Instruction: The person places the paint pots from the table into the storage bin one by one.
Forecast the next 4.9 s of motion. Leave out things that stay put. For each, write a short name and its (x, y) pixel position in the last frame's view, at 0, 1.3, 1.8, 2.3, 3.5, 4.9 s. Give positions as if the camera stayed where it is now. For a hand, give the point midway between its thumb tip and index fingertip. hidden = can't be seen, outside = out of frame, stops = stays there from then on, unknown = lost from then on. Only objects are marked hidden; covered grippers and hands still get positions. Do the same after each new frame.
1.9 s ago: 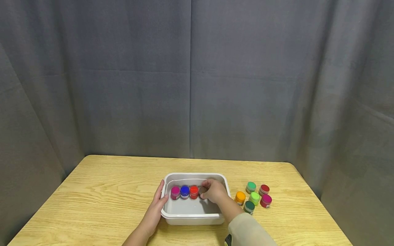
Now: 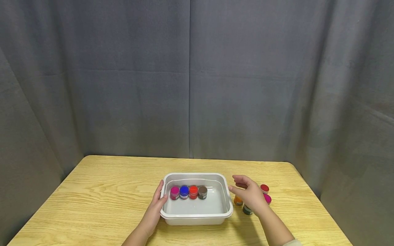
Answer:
dark green paint pot: (247, 209) (247, 209) (248, 207) (249, 207) (235, 184) (188, 187)
right hand: (230, 179) (244, 198) (244, 200) (244, 199) (232, 177) (186, 182)

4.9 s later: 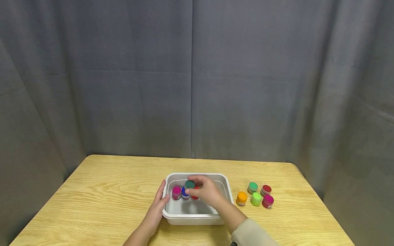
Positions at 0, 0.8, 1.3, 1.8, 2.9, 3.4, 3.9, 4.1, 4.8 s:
dark green paint pot: (190, 187) (179, 195) (179, 198) (177, 201) stops
right hand: (188, 182) (178, 191) (178, 195) (178, 196) (191, 184) (206, 178) (223, 176) (230, 175) (255, 181)

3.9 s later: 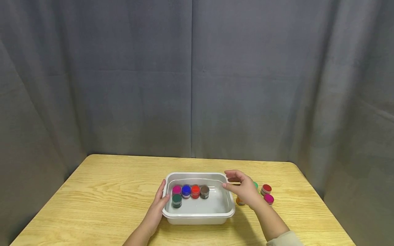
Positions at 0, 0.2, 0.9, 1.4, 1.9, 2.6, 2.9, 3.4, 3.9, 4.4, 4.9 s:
magenta paint pot: (268, 200) (268, 200) (268, 200) (268, 200) (268, 200) (269, 200) (270, 195) (261, 186) (244, 180) (225, 179) (206, 181)
right hand: (223, 175) (230, 175) (255, 180) (264, 189) (263, 193) (264, 192) (265, 187) (257, 179) (241, 174) (222, 173) (204, 175)

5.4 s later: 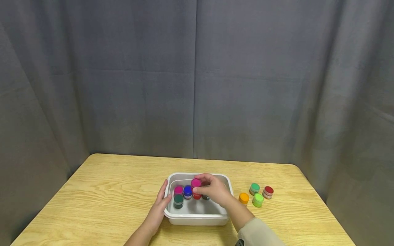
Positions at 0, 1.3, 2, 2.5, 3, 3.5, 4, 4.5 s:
magenta paint pot: (196, 185) (189, 198) stops
right hand: (195, 180) (188, 195) (189, 196) (192, 188) (204, 179) (225, 176) (243, 179) (253, 185)

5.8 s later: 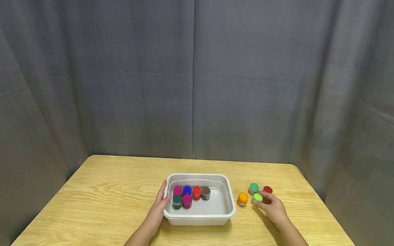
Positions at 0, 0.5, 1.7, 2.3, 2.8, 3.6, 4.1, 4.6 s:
lime green paint pot: (257, 200) (256, 193) (220, 180) (203, 187) (198, 195) (197, 200) stops
right hand: (253, 192) (252, 187) (218, 174) (201, 182) (196, 190) (196, 196) (196, 196) (197, 191)

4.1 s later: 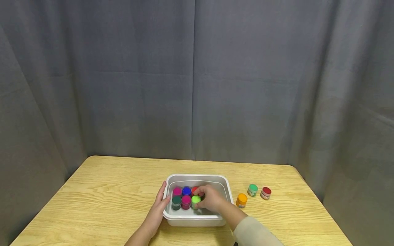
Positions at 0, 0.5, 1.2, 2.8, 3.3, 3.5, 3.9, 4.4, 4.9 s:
orange paint pot: (241, 200) (241, 200) (241, 200) (241, 200) (242, 200) (242, 200) (243, 198) (242, 187) (230, 180)
right hand: (195, 197) (197, 192) (210, 180) (239, 192) (238, 193) (239, 193) (240, 191) (239, 180) (227, 174)

